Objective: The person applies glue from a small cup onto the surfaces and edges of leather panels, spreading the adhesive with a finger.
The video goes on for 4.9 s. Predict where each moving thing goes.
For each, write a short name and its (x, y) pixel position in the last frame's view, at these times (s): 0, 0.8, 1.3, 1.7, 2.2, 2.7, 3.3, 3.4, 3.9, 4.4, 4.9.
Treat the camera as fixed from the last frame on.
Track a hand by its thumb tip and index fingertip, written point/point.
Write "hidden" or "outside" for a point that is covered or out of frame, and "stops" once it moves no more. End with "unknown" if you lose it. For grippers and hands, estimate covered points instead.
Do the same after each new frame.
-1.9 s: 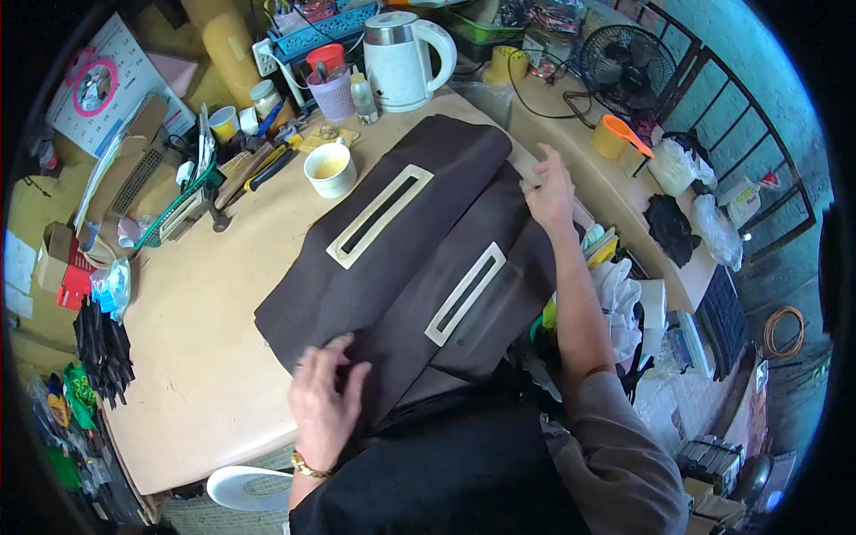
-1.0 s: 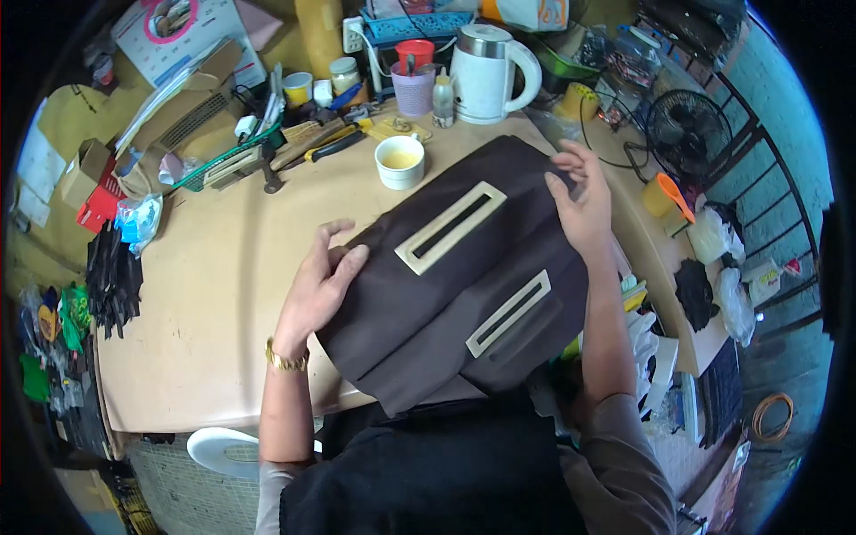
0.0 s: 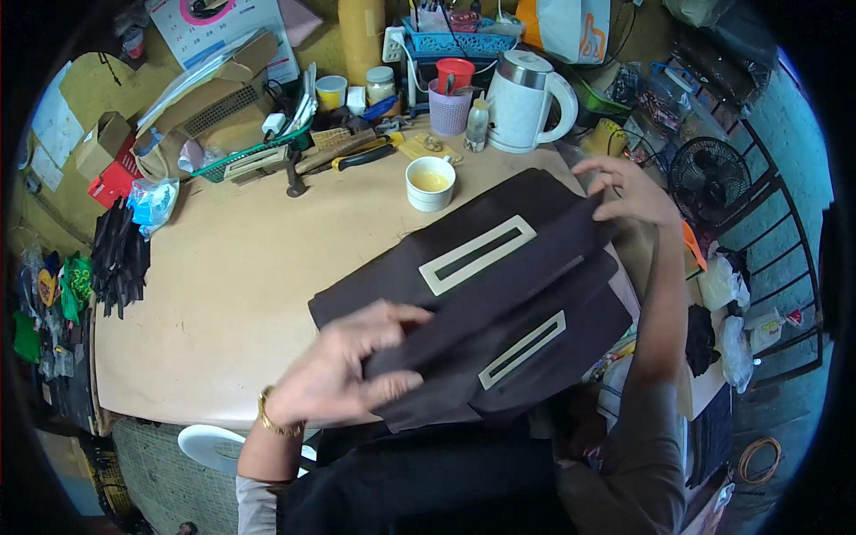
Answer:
dark brown leather panel with cream rectangular slot frame: (498, 292) (516, 309) (526, 336) (516, 335) (514, 325) (515, 325) stops
left hand: (419, 384)/(398, 359) (383, 377)/(382, 357) (397, 396)/(392, 358) (371, 395)/(367, 420) (363, 393)/(360, 405) (359, 384)/(360, 397) (364, 383)/(362, 397) (363, 382)/(362, 397) (325, 389)/(322, 405) (454, 435)/(473, 398) (447, 388)/(451, 376)
right hand: (599, 220)/(576, 174) (599, 212)/(618, 196) (591, 250)/(609, 219) (581, 232)/(600, 213) (583, 223)/(598, 206) (581, 222)/(611, 197) (576, 224)/(597, 205) (574, 219)/(594, 203) (619, 209)/(635, 207) (605, 245)/(620, 222) (603, 297)/(618, 273)

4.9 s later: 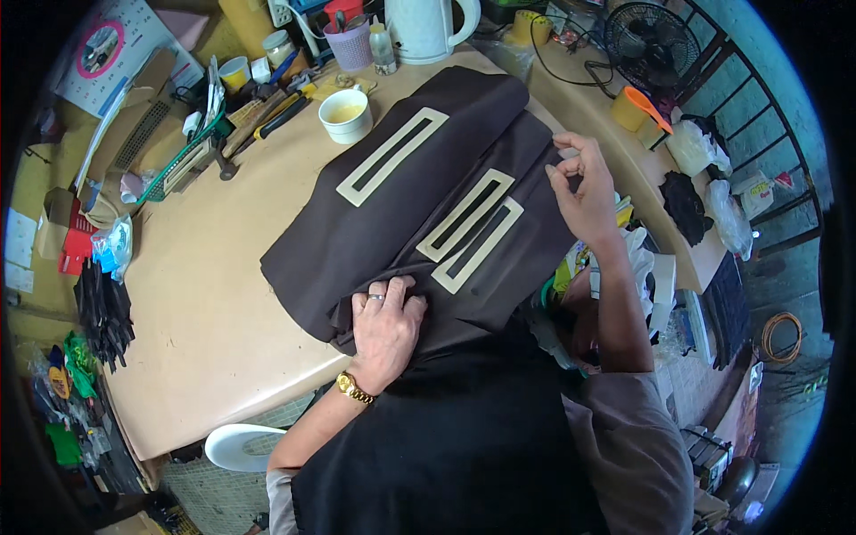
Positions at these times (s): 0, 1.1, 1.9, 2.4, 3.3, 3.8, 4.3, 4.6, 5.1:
left hand: (419, 309)/(417, 295) outside/(116, 529) (389, 281)/(375, 243) (416, 136)/(419, 117) (394, 67)/(395, 87) (438, 154)/(432, 145) (280, 149)/(298, 163) (201, 418)/(183, 406) (411, 270)/(383, 208)
right hand: (552, 170)/(558, 139) (446, 147)/(441, 103) (484, 108)/(491, 74) (470, 111)/(481, 76) (470, 116)/(483, 84) (467, 115)/(480, 84) (475, 110)/(483, 83) (478, 86)/(466, 90) (340, 110)/(351, 109)

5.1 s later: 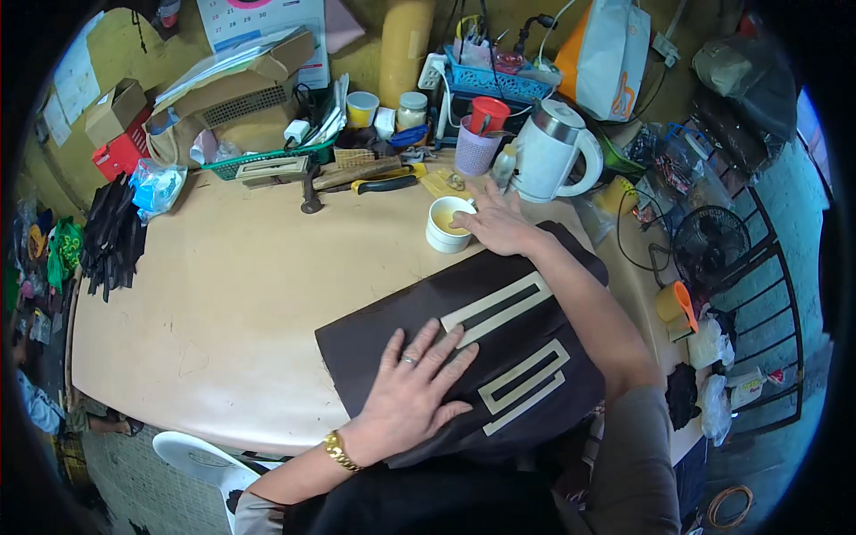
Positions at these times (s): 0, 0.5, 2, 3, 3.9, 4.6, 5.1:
right hand: (454, 218)/(456, 215) (439, 219)/(459, 227) (485, 179)/(468, 159) (571, 293)/(541, 280) (550, 298)/(530, 291) (533, 309)/(516, 301) (513, 321)/(497, 312)

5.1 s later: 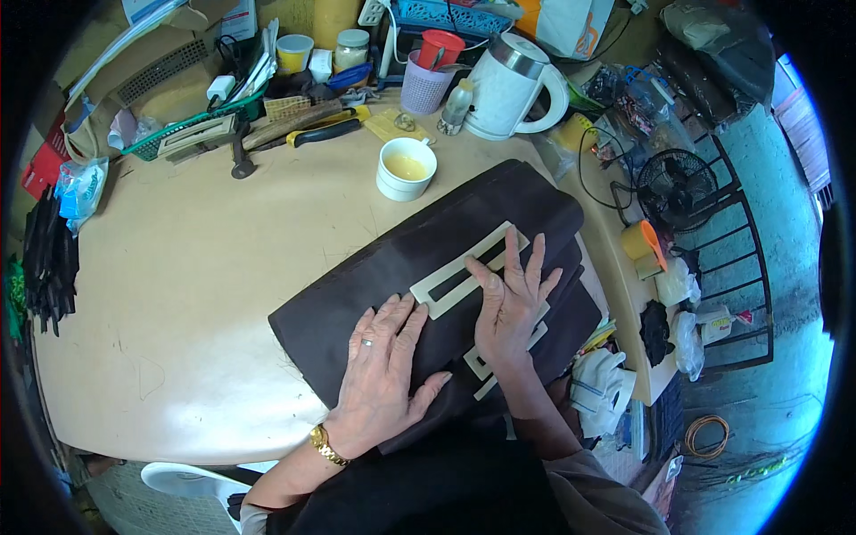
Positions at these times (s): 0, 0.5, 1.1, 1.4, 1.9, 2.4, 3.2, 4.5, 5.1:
right hand: (491, 273)/(469, 264) (461, 296)/(444, 279) (480, 289)/(450, 283) (480, 275)/(456, 268) (472, 277)/(448, 272) (466, 282)/(439, 285) (450, 299)/(435, 293) (455, 308)/(441, 291) (500, 274)/(487, 261)

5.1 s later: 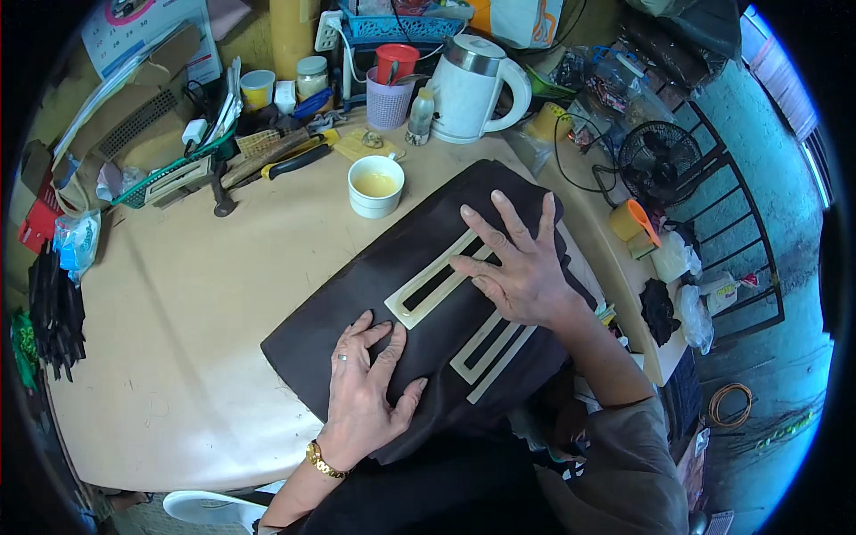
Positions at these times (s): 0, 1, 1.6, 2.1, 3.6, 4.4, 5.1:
right hand: (477, 276)/(462, 265) (481, 282)/(482, 259) (466, 264)/(468, 245) (434, 301)/(427, 283) (463, 305)/(483, 256) (441, 310)/(470, 252) (465, 275)/(468, 280)

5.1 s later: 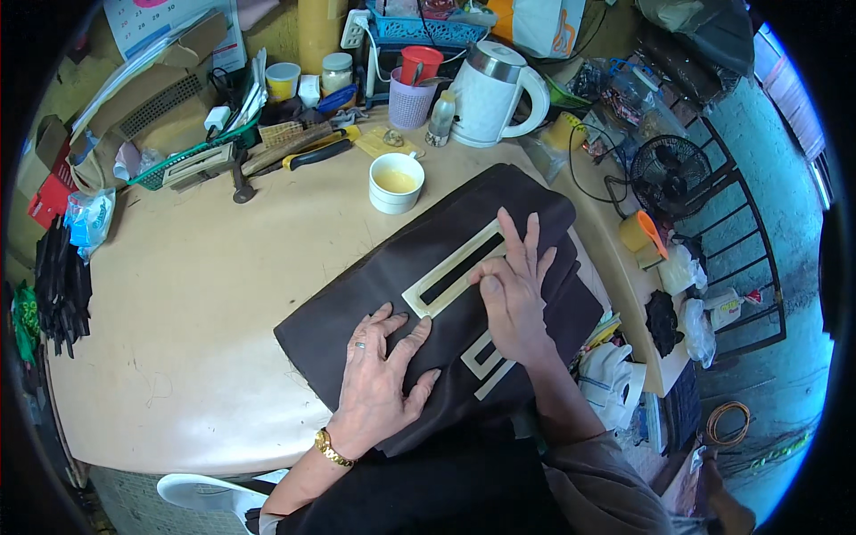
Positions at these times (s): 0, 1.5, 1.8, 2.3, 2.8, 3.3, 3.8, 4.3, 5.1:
dark brown leather panel with cream rectangular slot frame: (502, 337) (502, 337) (502, 337) (502, 337) (502, 337) (502, 337) (497, 316) (489, 317) (464, 337)
dark brown leather panel with cream rectangular slot frame: (500, 372) (500, 372) (500, 372) (500, 372) (500, 372) (500, 372) (500, 372) (518, 364) (507, 340)
left hand: (429, 376)/(426, 324) (429, 376)/(428, 325) (428, 375)/(427, 324) (420, 362)/(416, 325) (411, 401)/(411, 389) (420, 405)/(439, 374) (405, 377)/(404, 358) (404, 372)/(403, 351) (436, 428)/(451, 387)
right hand: (481, 272)/(483, 278) (502, 284)/(478, 267) (531, 273)/(507, 242) (448, 353)/(416, 306) (623, 259)/(654, 213) (565, 287)/(609, 254) (597, 268)/(610, 231) (606, 288)/(614, 246) (600, 256)/(607, 240)

